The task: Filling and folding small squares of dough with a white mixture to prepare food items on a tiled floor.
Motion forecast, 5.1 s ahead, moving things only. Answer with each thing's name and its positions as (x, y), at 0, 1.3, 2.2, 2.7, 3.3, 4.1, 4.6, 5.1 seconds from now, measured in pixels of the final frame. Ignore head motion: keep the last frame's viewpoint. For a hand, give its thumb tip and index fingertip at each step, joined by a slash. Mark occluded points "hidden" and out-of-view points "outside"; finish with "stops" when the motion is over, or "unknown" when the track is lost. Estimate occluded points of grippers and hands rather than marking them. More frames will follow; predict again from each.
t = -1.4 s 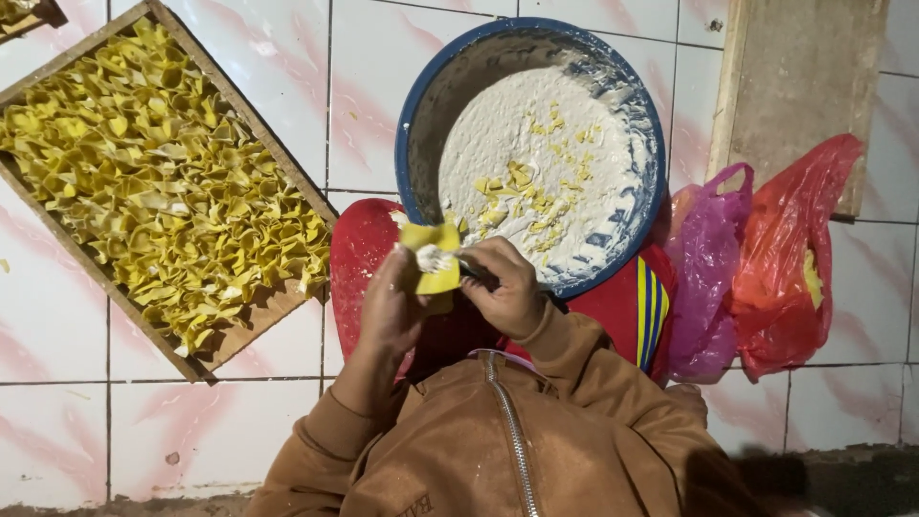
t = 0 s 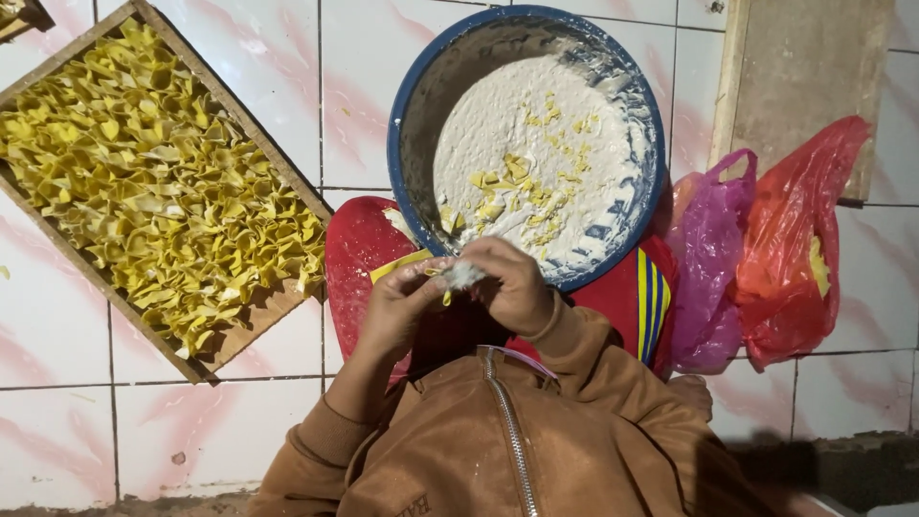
metal fork: (471, 276) (468, 243) (472, 248) (514, 238) (520, 249) (461, 253) (460, 251) (463, 243)
yellow dough square: (445, 284) (326, 292) (274, 288) hidden hidden hidden hidden hidden
yellow dough square: hidden (407, 287) (407, 287) (407, 287) (412, 280) (432, 277) (436, 289) (402, 275)
left hand: (441, 280)/(439, 261) (332, 294)/(322, 290) (303, 290)/(278, 276) (311, 277)/(316, 283) (426, 313)/(429, 306) (432, 276)/(435, 278) (434, 288)/(430, 291) (376, 283)/(379, 283)
right hand: (456, 273)/(453, 260) (467, 261)/(462, 260) (471, 258)/(467, 258) (539, 250)/(528, 245) (535, 262)/(533, 264) (450, 278)/(459, 270) (437, 284)/(453, 270) (441, 275)/(457, 258)

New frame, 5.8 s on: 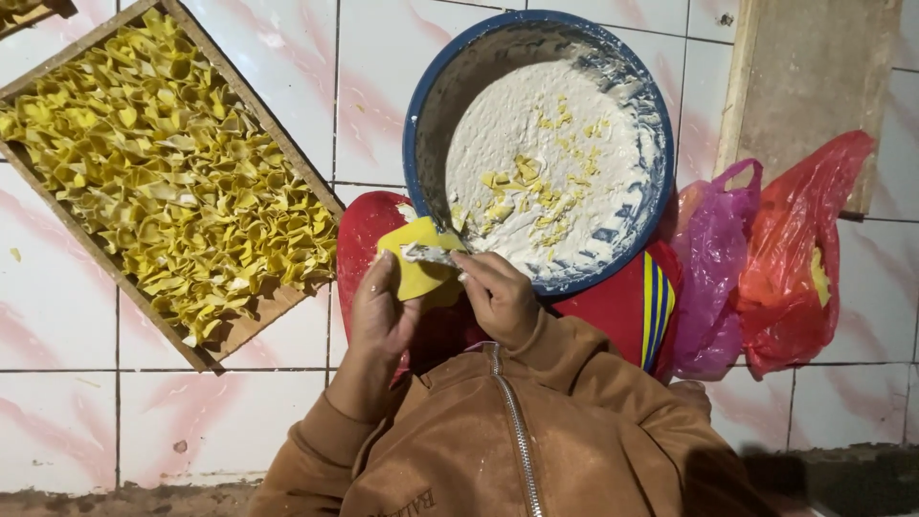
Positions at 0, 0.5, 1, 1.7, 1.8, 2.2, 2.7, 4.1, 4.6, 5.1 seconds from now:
metal fork: (442, 257) (486, 235) (488, 235) (486, 246) (482, 240) (463, 281) (478, 282) (488, 268) (490, 275) (472, 270)
yellow dough square: (421, 258) (354, 239) (384, 250) (435, 281) (430, 271) (443, 263) (449, 283) (453, 281) (459, 273) (440, 282)
left hand: (393, 263)/(399, 248) (313, 246)/(335, 223) (349, 252)/(362, 259) (407, 252)/(422, 265) (397, 244)/(424, 252) (414, 243)/(438, 235) (430, 274)/(452, 296) (443, 287)/(444, 270) (451, 284)/(447, 264) (435, 298)/(432, 276)
right hand: (467, 274)/(453, 253) (513, 254)/(496, 241) (506, 248)/(498, 249) (511, 247)/(499, 244) (510, 245)/(494, 239) (465, 276)/(461, 267) (471, 277)/(467, 260) (480, 277)/(476, 269) (455, 286)/(471, 277) (457, 285)/(454, 270)

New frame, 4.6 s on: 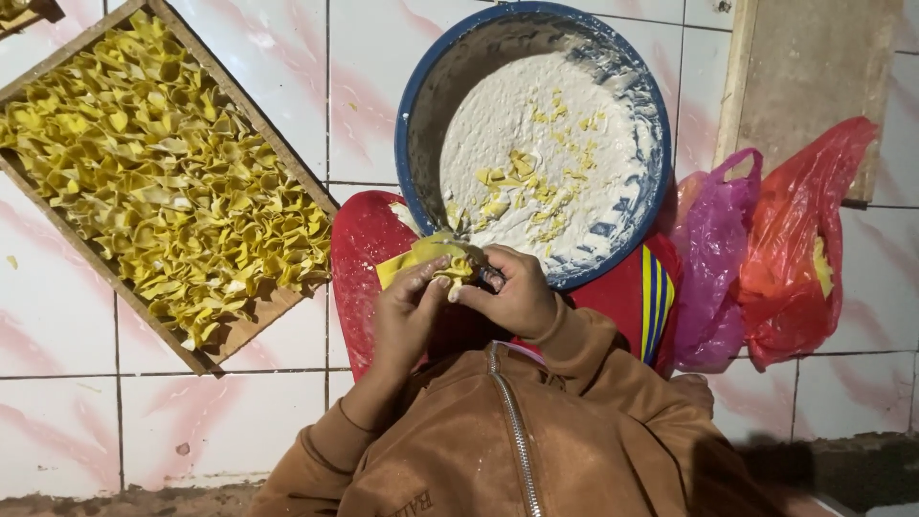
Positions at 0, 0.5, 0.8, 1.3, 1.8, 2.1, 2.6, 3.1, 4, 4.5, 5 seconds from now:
metal fork: (485, 271) (467, 267) (482, 241) (483, 239) (509, 232) (513, 246) (506, 253) (472, 253) (482, 252) (461, 298) (485, 273)
yellow dough square: (454, 270) (435, 280) (291, 299) (269, 288) hidden hidden hidden hidden hidden hidden hidden
yellow dough square: (438, 248) (438, 248) (438, 248) (438, 248) (438, 248) (442, 256) (420, 271) (412, 245) (391, 247) (436, 287) (443, 279)
left hand: (446, 281)/(442, 262) (431, 296)/(427, 274) (297, 304)/(285, 299) (280, 287)/(271, 290) (427, 297)/(428, 289) (443, 290)/(444, 288) (400, 266)/(402, 273) (374, 243)/(392, 230) (344, 256)/(366, 242) (430, 263)/(429, 309) (429, 286)/(439, 269)
right hand: (450, 284)/(465, 275) (452, 282)/(449, 267) (476, 255)/(472, 252) (479, 252)/(474, 247) (533, 242)/(532, 240) (533, 260)/(528, 260) (518, 250)/(511, 245) (496, 269)/(489, 259) (478, 264)/(480, 246) (461, 289)/(449, 274) (467, 268)/(464, 263)

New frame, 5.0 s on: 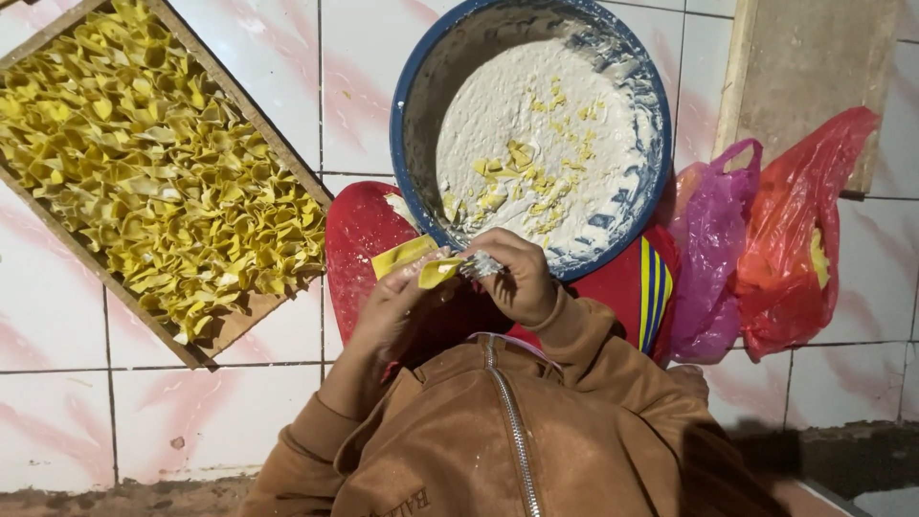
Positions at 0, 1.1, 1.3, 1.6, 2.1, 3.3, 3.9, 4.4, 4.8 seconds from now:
metal fork: (482, 266) (494, 257) (482, 264) (456, 261) (485, 238) (531, 243) (505, 246) (440, 244) (437, 244)
yellow dough square: (439, 271) (453, 270) (455, 264) (445, 274) (255, 306) hidden hidden hidden hidden
yellow dough square: hidden hidden hidden hidden (407, 273) (410, 264) (412, 266) (420, 248) (373, 231)
left hand: (425, 278)/(436, 261) (446, 276)/(438, 261) (445, 277)/(445, 257) (454, 287)/(447, 258) (270, 302)/(253, 306) (425, 297)/(427, 292) (395, 278)/(396, 281) (390, 254)/(409, 240) (338, 237)/(355, 218)
right hand: (464, 260)/(461, 255) (470, 269)/(472, 261) (452, 282)/(463, 267) (454, 271)/(454, 274) (472, 248)/(468, 244) (545, 251)/(546, 258) (516, 251)/(507, 244) (469, 258)/(457, 248) (483, 257)/(467, 249)

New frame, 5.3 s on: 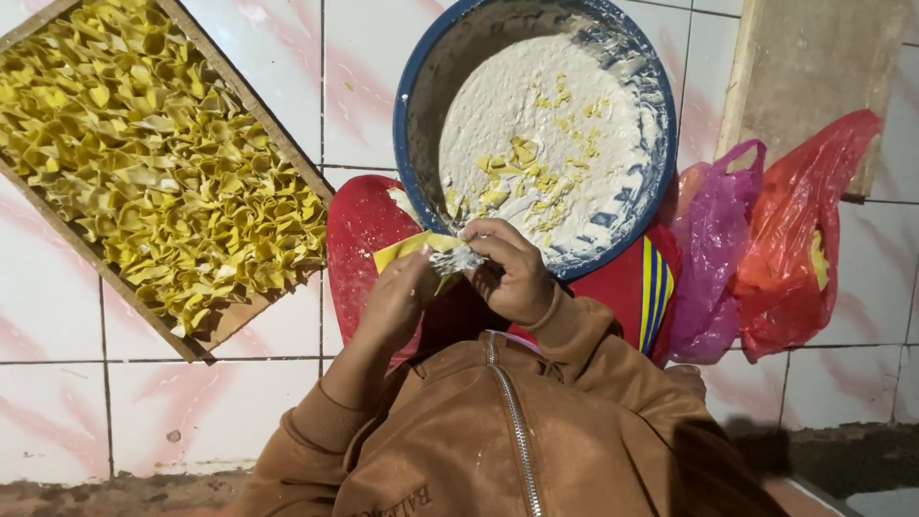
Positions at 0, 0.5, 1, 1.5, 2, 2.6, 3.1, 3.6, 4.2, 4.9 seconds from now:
metal fork: (459, 260) (477, 252) (459, 272) (493, 249) (465, 252) (458, 259) (477, 247) (486, 229) (493, 225) (519, 229)
yellow dough square: (442, 274) (442, 270) (447, 283) (452, 270) (455, 266) (444, 273) (450, 274) (289, 295) (226, 299) hidden
left hand: (421, 252)/(427, 289) (413, 256)/(434, 244) (450, 281)/(450, 252) (433, 271)/(429, 263) (452, 284)/(456, 264) (438, 272)/(428, 261) (452, 294)/(453, 256) (301, 297)/(295, 292) (253, 299)/(250, 302) (418, 298)/(411, 291)
right hand: (457, 259)/(460, 246) (473, 256)/(472, 252) (458, 270)/(456, 261) (482, 258)/(478, 263) (461, 261)/(465, 259) (461, 267)/(465, 251) (464, 255)/(457, 248) (477, 247)/(470, 240) (480, 245)/(477, 235) (544, 240)/(539, 237)

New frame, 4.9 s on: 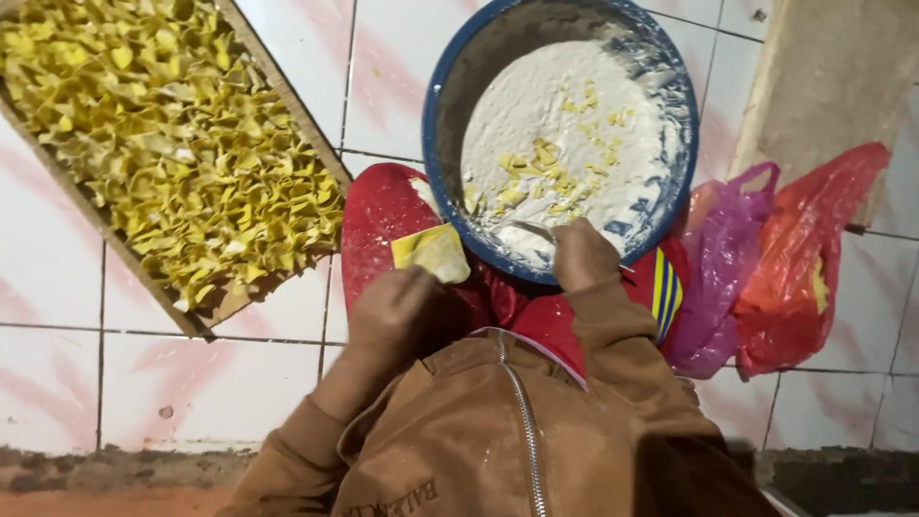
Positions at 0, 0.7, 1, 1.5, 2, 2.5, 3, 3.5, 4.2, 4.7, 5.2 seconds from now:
metal fork: (534, 230) (543, 251) (537, 258) (485, 237) (497, 205) (461, 183) (447, 212) (461, 219) (477, 252) (493, 256) (485, 267)
yellow dough square: (431, 254) (414, 260) (398, 253) (459, 241) (376, 210) (380, 219) (394, 209) (392, 210) (450, 267) (450, 259) (458, 257)
left hand: (435, 289)/(428, 281) (390, 255)/(391, 248) (393, 252)/(383, 237) (428, 230)/(445, 224) (340, 213)/(358, 197) (348, 223)/(366, 206) (361, 210)/(378, 195) (353, 206)/(377, 186) (438, 245)/(444, 284) (439, 265)/(449, 247) (459, 264)/(460, 246)
right hand: (558, 243)/(553, 239) (552, 259)/(545, 262) (552, 260)/(543, 259) (513, 256)/(502, 244) (524, 229)/(513, 222) (466, 201)/(462, 195) (477, 237)/(466, 222) (479, 245)/(478, 228) (476, 257)/(466, 226) (480, 248)/(476, 243) (474, 264)/(471, 248)

